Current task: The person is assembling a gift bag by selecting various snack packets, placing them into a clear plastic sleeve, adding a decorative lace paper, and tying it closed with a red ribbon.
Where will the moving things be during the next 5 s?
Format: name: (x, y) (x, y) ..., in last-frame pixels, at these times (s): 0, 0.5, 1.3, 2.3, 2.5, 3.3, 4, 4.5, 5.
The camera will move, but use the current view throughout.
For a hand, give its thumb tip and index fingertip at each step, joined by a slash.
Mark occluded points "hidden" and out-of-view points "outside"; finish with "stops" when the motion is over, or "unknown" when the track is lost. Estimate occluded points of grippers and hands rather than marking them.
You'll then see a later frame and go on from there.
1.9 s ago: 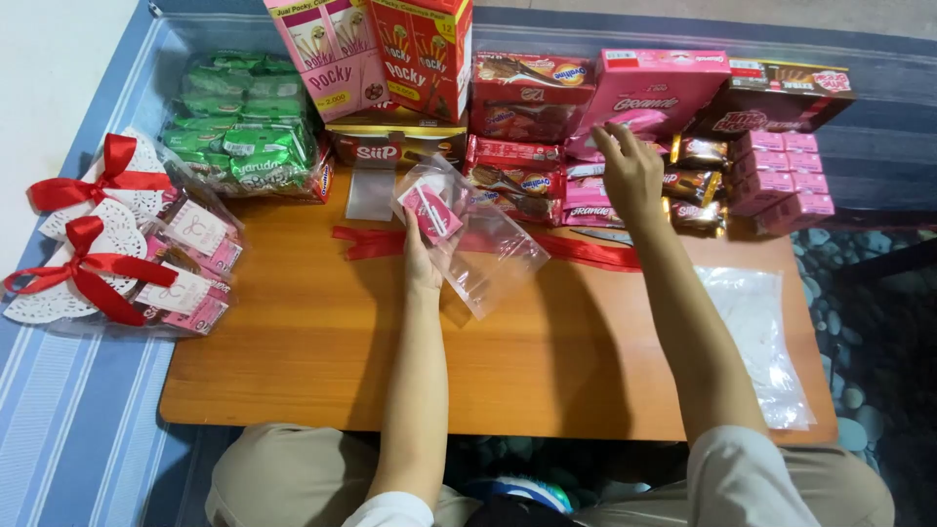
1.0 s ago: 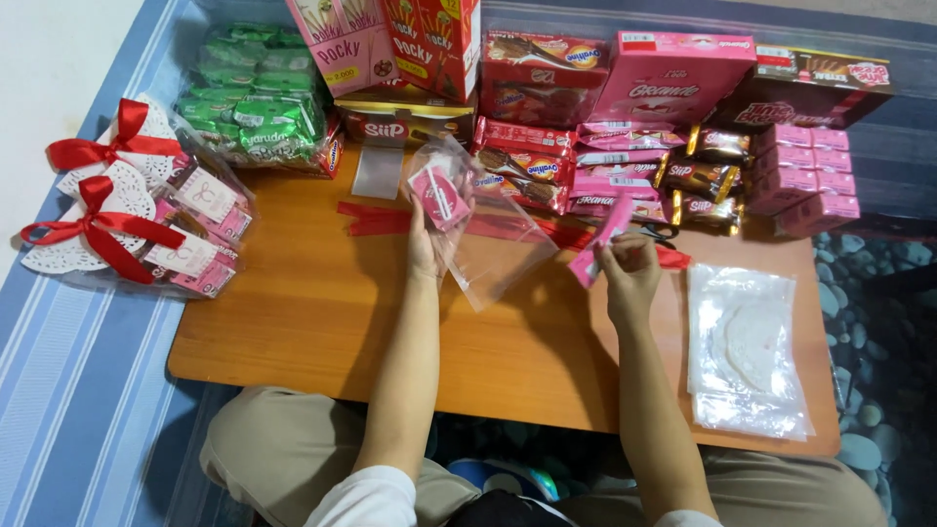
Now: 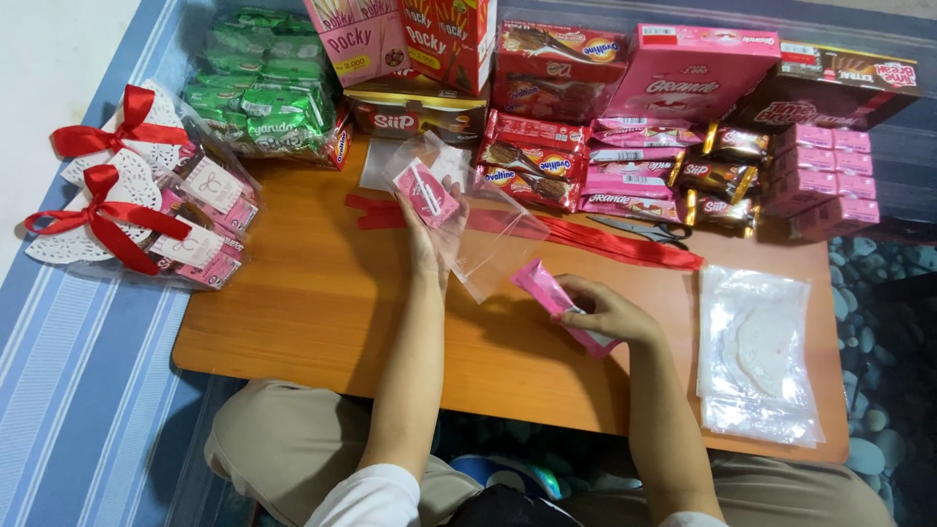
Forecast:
clear plastic sleeve: (466, 218) (477, 219) (484, 213) (491, 217) (495, 216) (511, 216) (545, 227) (516, 223) (504, 223)
small pink snack box: (426, 193) (437, 192) (441, 188) (450, 191) (452, 190) (468, 193) (505, 206) (477, 197) (468, 196)
pink wafer packet: (564, 307) (537, 286) (527, 255) (533, 237) (538, 234) (537, 223) (559, 219) (525, 208) (513, 208)
left hand: (395, 196)/(430, 179) (406, 191)/(444, 181) (413, 195)/(444, 180) (424, 188)/(460, 177) (427, 189)/(464, 180) (440, 192)/(481, 185) (487, 202)/(522, 193) (455, 191)/(487, 187) (450, 192)/(475, 190)
right hand: (559, 321)/(542, 290) (544, 305)/(535, 279) (541, 296)/(537, 256) (563, 272)/(558, 249) (566, 279)/(564, 247) (563, 265)/(563, 254) (584, 257)/(583, 262) (560, 271)/(571, 243) (531, 293)/(511, 267)

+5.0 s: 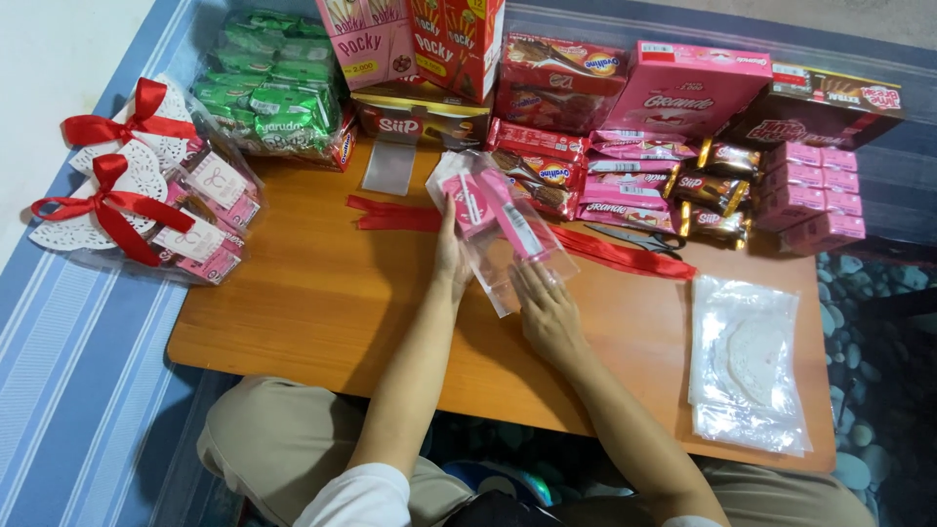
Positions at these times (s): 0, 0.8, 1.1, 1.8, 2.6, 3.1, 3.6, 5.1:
clear plastic sleeve: (502, 230) (529, 244) (531, 246) (530, 252) (525, 243) (527, 242) (516, 249) (494, 237)
small pink snack box: (467, 202) (501, 210) (503, 209) (505, 216) (502, 210) (506, 207) (497, 212) (467, 208)
pink wafer packet: (511, 215) (533, 218) (534, 219) (538, 224) (531, 215) (535, 215) (527, 218) (504, 216)
left hand: (450, 197)/(474, 196) (489, 204)/(510, 208) (485, 204)/(515, 211) (487, 210)/(504, 212) (484, 211)/(504, 211) (486, 210)/(511, 208) (471, 215)/(490, 211) (440, 205)/(480, 185)
right hand: (526, 299)/(508, 273) (511, 294)/(503, 267) (510, 278)/(515, 246) (511, 285)/(525, 249) (520, 292)/(520, 258) (514, 279)/(529, 238) (498, 291)/(501, 255) (511, 288)/(486, 272)

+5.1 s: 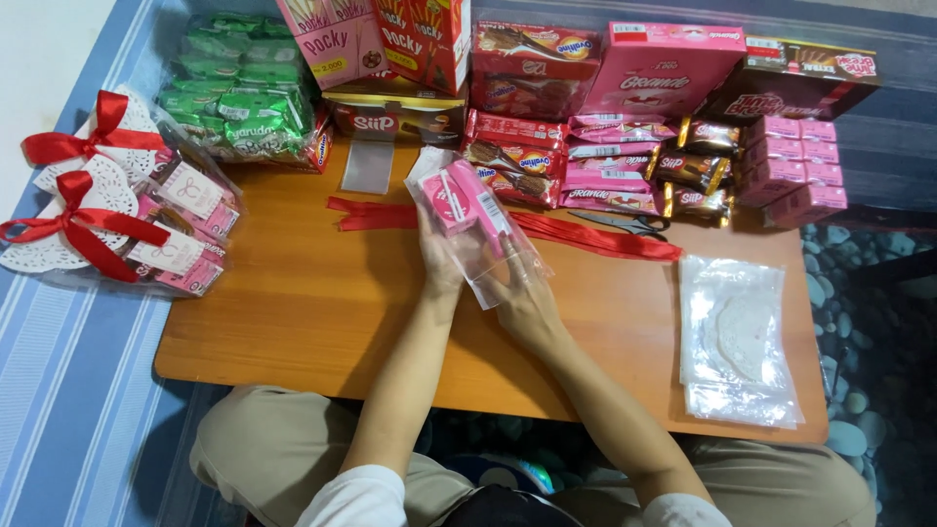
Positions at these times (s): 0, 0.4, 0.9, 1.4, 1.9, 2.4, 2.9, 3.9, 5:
clear plastic sleeve: (476, 228) (458, 220) (416, 217) (410, 214) (397, 214) (414, 220) (419, 222) (411, 220) (423, 220)
small pink snack box: (447, 201) (425, 200) (378, 198) (374, 191) (362, 189) (383, 192) (381, 198) (365, 204) (390, 196)
pink wafer packet: (485, 206) (465, 201) (419, 194) (414, 192) (402, 190) (422, 195) (422, 193) (408, 193) (432, 190)
red Ovaltine snack packet: (512, 158) (512, 158) (512, 158) (503, 160) (499, 157) (547, 237) (535, 281) (508, 306) (496, 287)
left hand: (419, 199)/(459, 177) (394, 197)/(433, 168) (341, 204)/(381, 167) (331, 203)/(376, 165) (323, 199)/(366, 154) (346, 209)/(393, 170) (351, 216)/(394, 170) (329, 221)/(376, 171) (355, 206)/(409, 174)
right hand: (496, 279)/(470, 265) (485, 287)/(470, 274) (525, 268)/(517, 251) (519, 183)/(519, 157) (506, 177)/(519, 145) (531, 247)/(546, 229) (536, 275)/(529, 244) (495, 308)/(486, 268) (506, 289)/(491, 256)

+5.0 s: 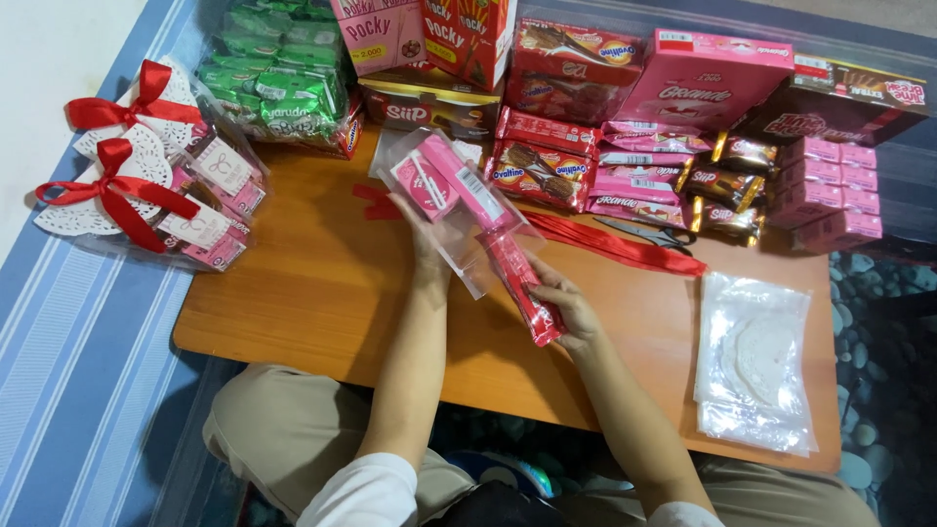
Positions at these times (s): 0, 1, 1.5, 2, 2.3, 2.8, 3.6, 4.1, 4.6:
clear plastic sleeve: (454, 211) (496, 219) (519, 225) (527, 231) (515, 220) (520, 223) (508, 222) (524, 231) (533, 232)
small pink snack box: (423, 184) (470, 189) (492, 185) (499, 187) (478, 180) (484, 178) (465, 184) hidden hidden
pink wafer packet: (466, 181) (510, 198) (534, 200) (540, 207) (524, 195) (531, 200) (515, 197) (532, 207) (544, 210)
red Ovaltine snack packet: (521, 284) (519, 277) (520, 268) (517, 264) (508, 251) (510, 245) (495, 234) (506, 227) (512, 227)
left hand: (388, 191)/(444, 163) (459, 185)/(461, 181) (479, 179)/(493, 170) (520, 219)/(500, 183) (506, 207)/(481, 172) (516, 216)/(486, 172) (495, 192)/(468, 179) (516, 206)/(486, 187) (529, 209)/(499, 188)
right hand: (531, 287)/(517, 253) (545, 280)/(519, 252) (560, 274)/(531, 252) (559, 275)/(533, 248) (539, 285)/(522, 234) (543, 290)/(526, 242) (539, 289)/(520, 241) (561, 281)/(530, 235) (557, 272)/(534, 226)

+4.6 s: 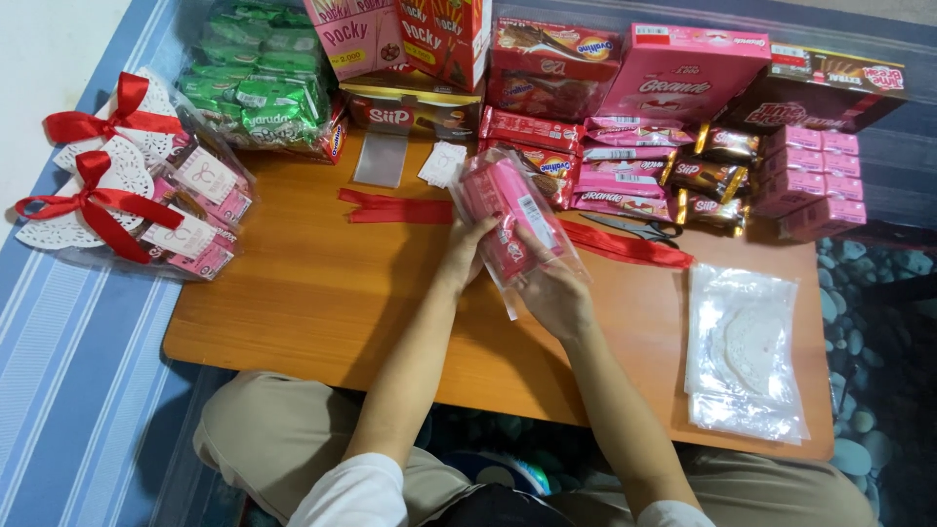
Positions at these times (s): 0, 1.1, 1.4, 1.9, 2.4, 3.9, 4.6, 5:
clear plastic sleeve: (518, 231) (503, 231) (511, 232) (511, 232) (497, 225) (587, 209) (562, 222) (559, 221)
pink wafer packet: (529, 209) (509, 204) (517, 208) (516, 207) (501, 202) (599, 215) (579, 232) (577, 230)
red Ovaltine snack packet: (496, 227) (479, 222) (485, 221) (483, 219) (466, 212) (561, 207) (538, 217) (537, 215)
left hand: (513, 209)/(484, 188) (483, 197)/(465, 189) (495, 198)/(475, 186) (493, 197)/(474, 186) (467, 189)/(458, 189) (539, 270)/(536, 219) (543, 277)/(542, 229) (534, 274)/(531, 230)
right hand: (542, 270)/(519, 225) (540, 277)/(510, 232) (545, 275)/(518, 235) (543, 278)/(514, 233) (539, 297)/(501, 252) (558, 249)/(571, 253) (532, 258)/(546, 251) (614, 240)/(575, 246)

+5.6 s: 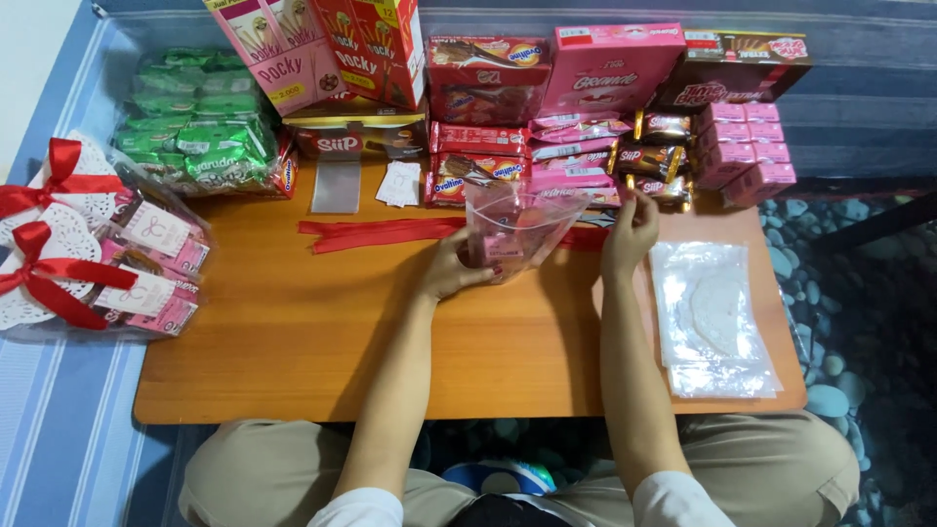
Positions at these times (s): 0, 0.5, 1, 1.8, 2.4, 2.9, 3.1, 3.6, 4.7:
brown and gold Siip packet: (647, 160) (644, 155) (642, 129) (544, 169) (534, 179) (523, 199) (518, 213) (522, 220) (511, 237)
left hand: (502, 285)/(495, 239) (505, 290)/(494, 245) (511, 290)/(499, 252) (511, 284)/(502, 238) (512, 285)/(505, 240) (512, 284)/(505, 238) (515, 281)/(506, 237) stops
right hand: (627, 199)/(627, 193) (624, 165)/(649, 139) (627, 140)/(651, 120) (549, 184)/(569, 131) (551, 166)/(552, 143) (534, 183)/(525, 152) (523, 194)/(511, 178) (528, 202)/(526, 191) (518, 259)/(511, 223)

